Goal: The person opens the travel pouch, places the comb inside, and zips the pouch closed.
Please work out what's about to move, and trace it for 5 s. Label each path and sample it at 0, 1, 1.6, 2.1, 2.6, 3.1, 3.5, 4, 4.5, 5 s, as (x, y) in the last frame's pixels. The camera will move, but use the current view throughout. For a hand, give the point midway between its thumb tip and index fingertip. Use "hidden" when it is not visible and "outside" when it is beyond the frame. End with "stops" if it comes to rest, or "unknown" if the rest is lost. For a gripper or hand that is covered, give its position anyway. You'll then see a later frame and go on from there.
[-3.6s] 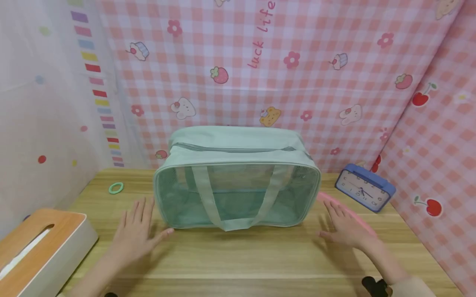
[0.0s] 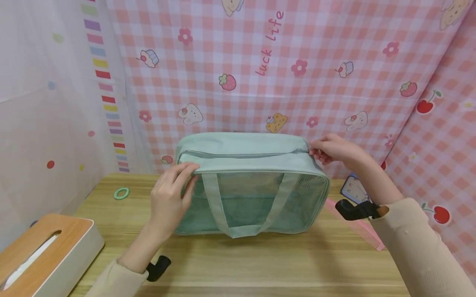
right hand: (305, 151) (294, 148) (296, 155) (283, 157) (290, 145) (277, 156) (284, 149) (290, 143) (270, 149) (257, 149)

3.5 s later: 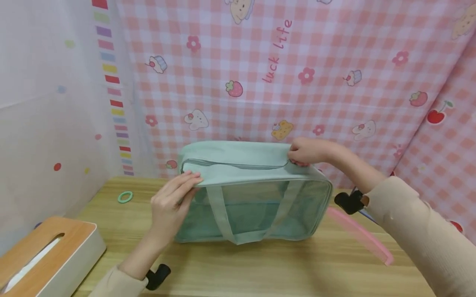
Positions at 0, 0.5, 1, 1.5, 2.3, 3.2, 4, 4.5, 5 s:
mint green mesh travel pouch: (251, 194) (250, 191) (251, 193) (249, 193) (249, 193) (248, 194) (241, 202) (242, 199) (250, 195)
right hand: (290, 158) (296, 152) (276, 157) (263, 156) (244, 154) (220, 153) (182, 159) (182, 155) (248, 151)

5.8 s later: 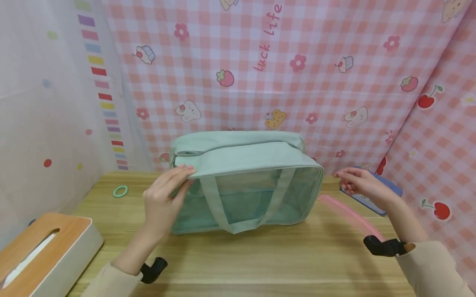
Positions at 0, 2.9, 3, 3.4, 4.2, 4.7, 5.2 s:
pink plastic comb: (353, 216) (354, 213) (357, 210) (361, 185) (327, 123) (282, 145) (259, 157)
left hand: (196, 173) (215, 150) (215, 150) unknown
right hand: (330, 175) (364, 213) (366, 210) (369, 187) (340, 125) (297, 137) (265, 145)

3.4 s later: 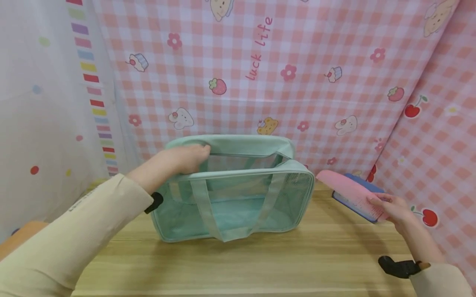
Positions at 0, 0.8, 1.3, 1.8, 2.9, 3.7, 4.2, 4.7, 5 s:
pink plastic comb: (351, 192) (315, 132) (272, 152) (250, 164) (246, 216) stops
right hand: (359, 194) (330, 134) (287, 144) (257, 152) (263, 158) (276, 143) (270, 142) (237, 142) (203, 145)

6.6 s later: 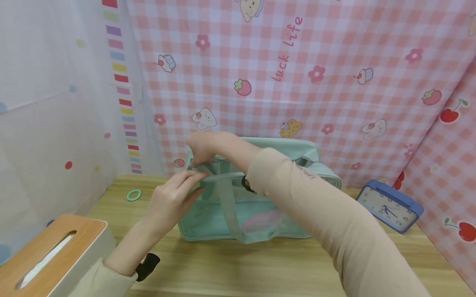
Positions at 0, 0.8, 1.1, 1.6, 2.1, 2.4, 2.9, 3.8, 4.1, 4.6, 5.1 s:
right hand: (198, 160) (200, 169) (203, 161) (202, 151) (203, 147) (208, 148) (205, 165) (198, 158) (204, 160) (209, 159) (207, 165)

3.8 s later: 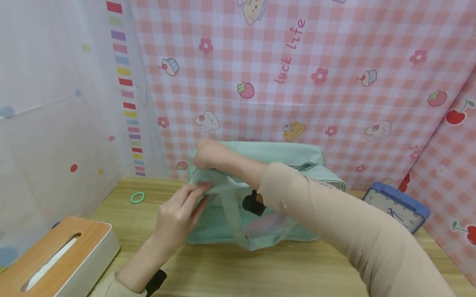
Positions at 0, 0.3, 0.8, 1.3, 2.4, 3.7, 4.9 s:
right hand: (202, 161) (208, 163) (212, 162) (211, 168) (213, 159) (191, 157) (204, 157)

